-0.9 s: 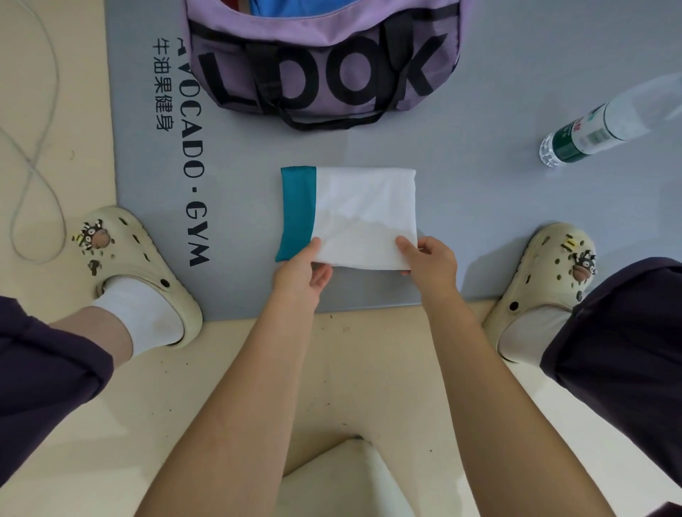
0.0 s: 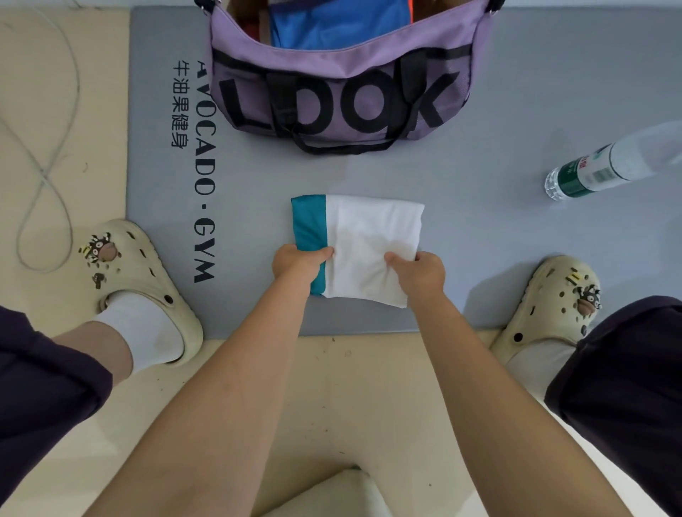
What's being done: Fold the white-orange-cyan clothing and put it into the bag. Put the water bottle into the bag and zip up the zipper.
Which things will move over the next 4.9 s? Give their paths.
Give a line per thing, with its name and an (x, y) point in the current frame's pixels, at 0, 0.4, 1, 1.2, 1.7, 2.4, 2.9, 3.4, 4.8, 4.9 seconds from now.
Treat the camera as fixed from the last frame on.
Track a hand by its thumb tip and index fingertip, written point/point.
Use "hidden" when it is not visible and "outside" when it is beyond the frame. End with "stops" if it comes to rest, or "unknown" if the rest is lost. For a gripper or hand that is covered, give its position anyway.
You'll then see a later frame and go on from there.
folded white, orange and cyan clothing: (357, 248) (361, 183) outside outside (343, 255) stops
purple duffel bag: (346, 66) (346, 66) (346, 66) (346, 66) (346, 41) (369, 120) (377, 282) (360, 279) stops
clear water bottle with green cap: (616, 164) (616, 164) (616, 164) (616, 164) (616, 164) (616, 164) (616, 164) (616, 164) (469, 236) (444, 247)
left hand: (335, 248)/(314, 256) (323, 169)/(316, 164) outside (296, 2)/outside outside/(260, 20) (220, 34)/(179, 17) (284, 257)/(249, 222) (538, 188)/(534, 181) (346, 329)/(349, 292) (343, 329)/(346, 299)
right hand: (389, 254)/(397, 261) (413, 170)/(414, 175) outside outside/(396, 11) outside/(448, 44) (524, 55)/(573, 9) (499, 260)/(510, 231) (650, 160)/outside (455, 260)/(466, 225) (425, 277)/(437, 235)

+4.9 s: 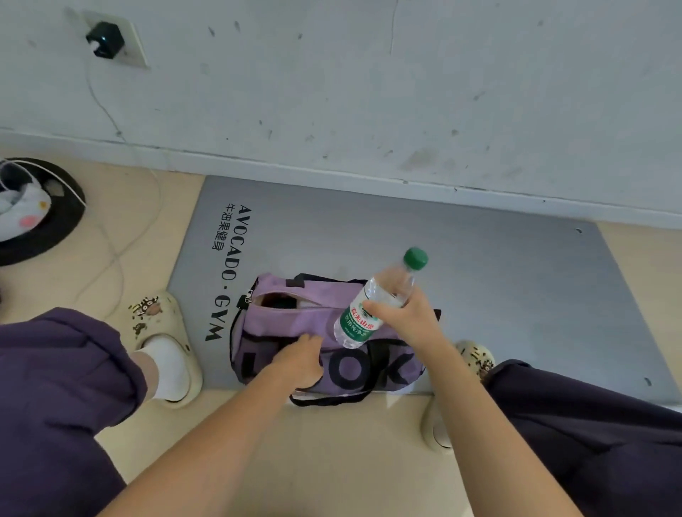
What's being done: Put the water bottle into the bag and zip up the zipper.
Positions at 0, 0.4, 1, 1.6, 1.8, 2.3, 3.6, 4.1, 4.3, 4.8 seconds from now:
clear water bottle with green cap: (377, 300) (357, 312) (356, 331) (335, 364) (340, 366) (332, 362) stops
left hand: (319, 360)/(322, 345) (331, 362)/(328, 355) (319, 322)/(308, 328) (317, 331)/(313, 341) (304, 314)/(301, 321) (269, 307)/(261, 306) (242, 298)/(228, 295) (328, 324)/(320, 312) (314, 319)/(302, 325) (311, 314)/(298, 319)
right hand: (365, 305)/(372, 290) (341, 323)/(353, 298) (340, 346)/(352, 317) (327, 344)/(334, 330) (341, 350)/(348, 339) (319, 329)/(330, 322) (298, 309)/(297, 305) (336, 315)/(337, 311) (359, 319)/(361, 315) (409, 328)/(424, 316)

